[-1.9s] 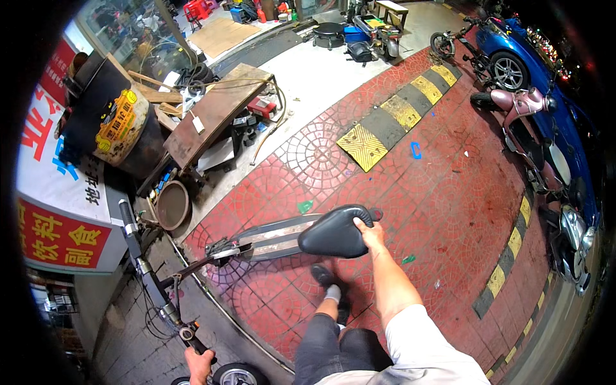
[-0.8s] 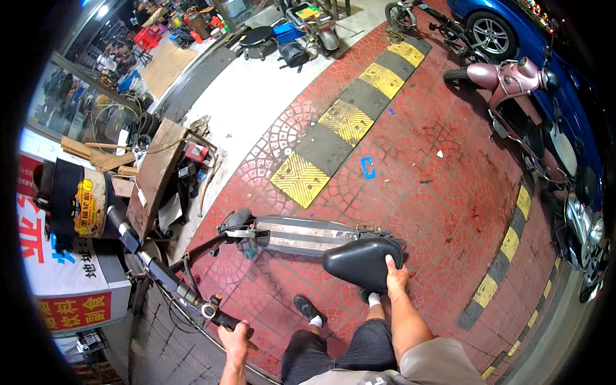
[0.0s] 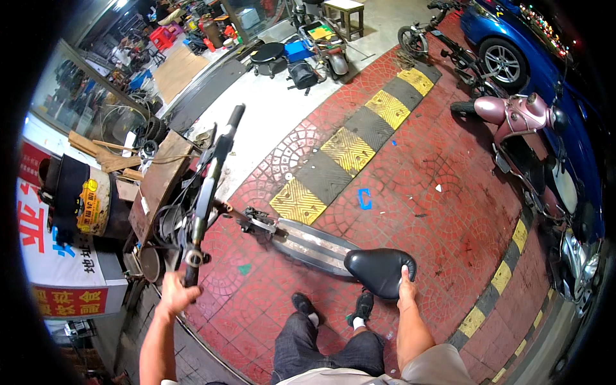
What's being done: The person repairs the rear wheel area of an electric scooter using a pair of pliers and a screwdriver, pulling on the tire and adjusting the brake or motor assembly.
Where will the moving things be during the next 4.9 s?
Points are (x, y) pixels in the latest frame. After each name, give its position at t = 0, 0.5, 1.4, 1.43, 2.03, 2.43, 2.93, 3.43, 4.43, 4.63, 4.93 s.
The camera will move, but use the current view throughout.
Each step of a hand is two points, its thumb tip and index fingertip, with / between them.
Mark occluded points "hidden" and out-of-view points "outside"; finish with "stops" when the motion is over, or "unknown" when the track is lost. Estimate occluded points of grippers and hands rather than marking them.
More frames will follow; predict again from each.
black electric scooter with seat: (310, 245) (278, 224) (292, 138) (292, 139) (285, 148) (310, 216) stops
left hand: (197, 292)/(190, 293) (187, 187)/(177, 190) (243, 93)/(240, 96) (244, 95)/(240, 99) (276, 92)/(271, 93) (264, 84)/(261, 93) (257, 173)/(254, 180) (233, 238)/(231, 240) (371, 287)/(360, 290) (358, 281)/(348, 285) (339, 275)/(330, 280)
right hand: (403, 265)/(406, 279) (396, 234)/(410, 244) (366, 186)/(376, 191) (363, 188)/(373, 192) (353, 220)/(354, 225) (349, 189)/(350, 195) (332, 205)/(336, 211) (374, 249)/(382, 246) (431, 314)/(431, 311) (420, 308)/(421, 304) (397, 304)/(397, 299)

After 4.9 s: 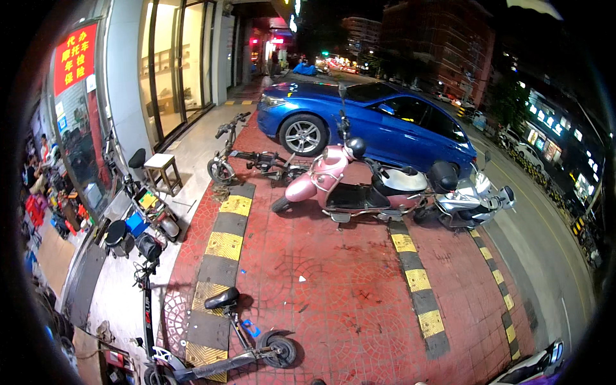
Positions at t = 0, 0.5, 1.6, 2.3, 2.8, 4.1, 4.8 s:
yellow-handled needle-nose pliers: hidden outside (299, 359) (297, 364) (297, 365) (301, 366) outside
left hand: outside outside (230, 347)/(228, 351) (273, 358)/(267, 366) (272, 357)/(267, 363) (274, 357)/(271, 362) outside
right hand: (315, 382)/(317, 379) outside (296, 362)/(296, 361) (298, 363)/(295, 367) (297, 364)/(295, 367) (301, 370)/(304, 371) outside

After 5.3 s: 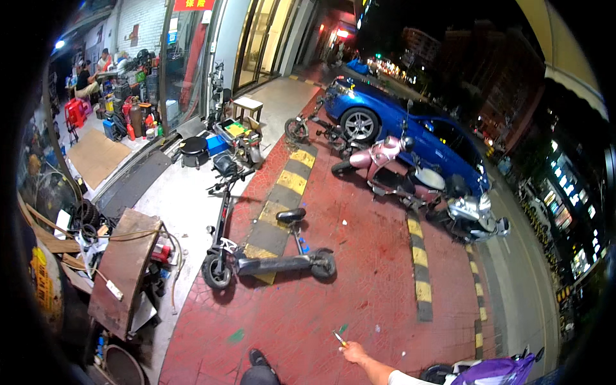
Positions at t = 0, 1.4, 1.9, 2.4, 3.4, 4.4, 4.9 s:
yellow-handled needle-nose pliers: (343, 342) (358, 376) (369, 379) outside outside (374, 384) (368, 371)
right hand: (338, 349)/(344, 348) (359, 380)/(363, 374) (361, 384)/outside outside outside outside (366, 379)/(370, 372)

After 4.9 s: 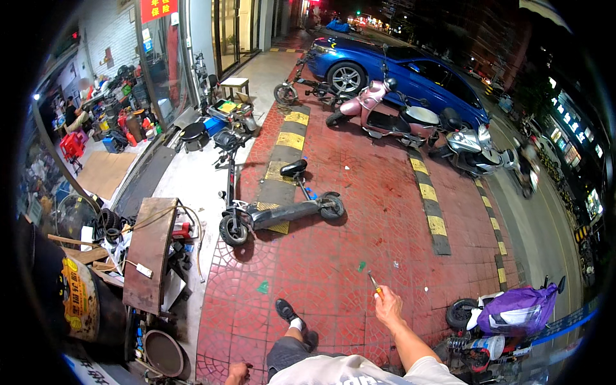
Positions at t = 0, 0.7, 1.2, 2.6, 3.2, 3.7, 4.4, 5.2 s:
yellow-handled needle-nose pliers: (377, 288) (372, 280) (372, 274) (338, 269) (393, 245) (390, 206) (355, 211) (349, 207)
left hand: (247, 366)/(253, 367) (247, 367)/(253, 367) (245, 371)/(251, 367) (261, 344)/(264, 349) (266, 281)/(269, 282) (342, 214)/(345, 213) (330, 219)/(332, 220) (330, 215)/(326, 224)
right hand: (377, 296)/(380, 288) (372, 284)/(373, 274) (375, 281)/(373, 266) (343, 274)/(340, 269) (390, 249)/(389, 250) (392, 211)/(391, 211) (356, 212)/(355, 214) (348, 209)/(347, 210)

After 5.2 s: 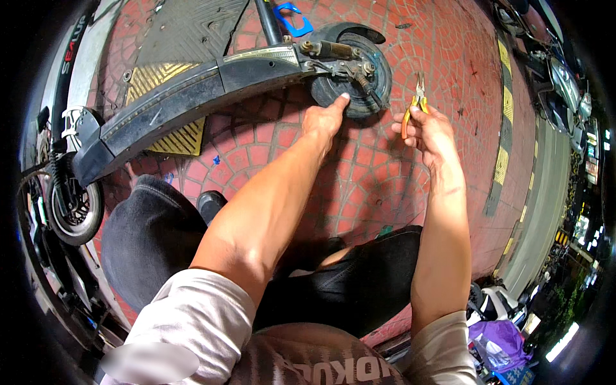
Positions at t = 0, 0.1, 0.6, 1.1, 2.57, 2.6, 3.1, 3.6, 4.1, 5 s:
black electric scooter with seat: (197, 90) (197, 90) (198, 90) (204, 89) (195, 99) stops
yellow-handled needle-nose pliers: (418, 102) (412, 109) (403, 113) (380, 118) (405, 110) (405, 103) (397, 87) (391, 80) (395, 83) (398, 84)
right hand: (414, 109)/(408, 108) (412, 114)/(406, 113) (401, 116)/(397, 117) (383, 120)/(379, 125) (409, 116)/(411, 106) (410, 115)/(411, 104) (405, 106)/(402, 93) (401, 95)/(402, 93) (394, 81)/(398, 88) (396, 77)/(397, 93)

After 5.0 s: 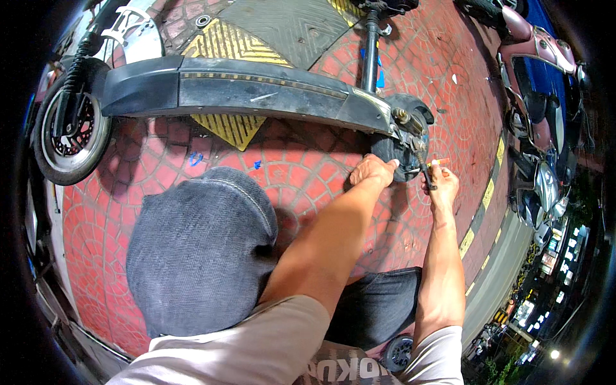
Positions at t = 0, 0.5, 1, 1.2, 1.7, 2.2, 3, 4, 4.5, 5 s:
yellow-handled needle-nose pliers: (434, 166) (439, 168) (437, 168) (436, 167) (448, 169) (436, 169) (426, 177) (416, 188) (420, 185) (420, 181)
left hand: (396, 162)/(371, 166) (397, 162)/(372, 168) (397, 161)/(372, 169) (396, 161)/(371, 169) (396, 163)/(372, 167) (395, 163)/(371, 167) (391, 142)/(368, 149) (391, 156)/(364, 155) stops
right hand: (435, 160)/(429, 171) (448, 164)/(439, 173) (443, 165)/(436, 174) (442, 164)/(436, 174) (456, 167)/(446, 174) (445, 165)/(437, 177) (428, 182)/(427, 187) (414, 194)/(410, 195) (422, 193)/(430, 187) (418, 190)/(426, 184)

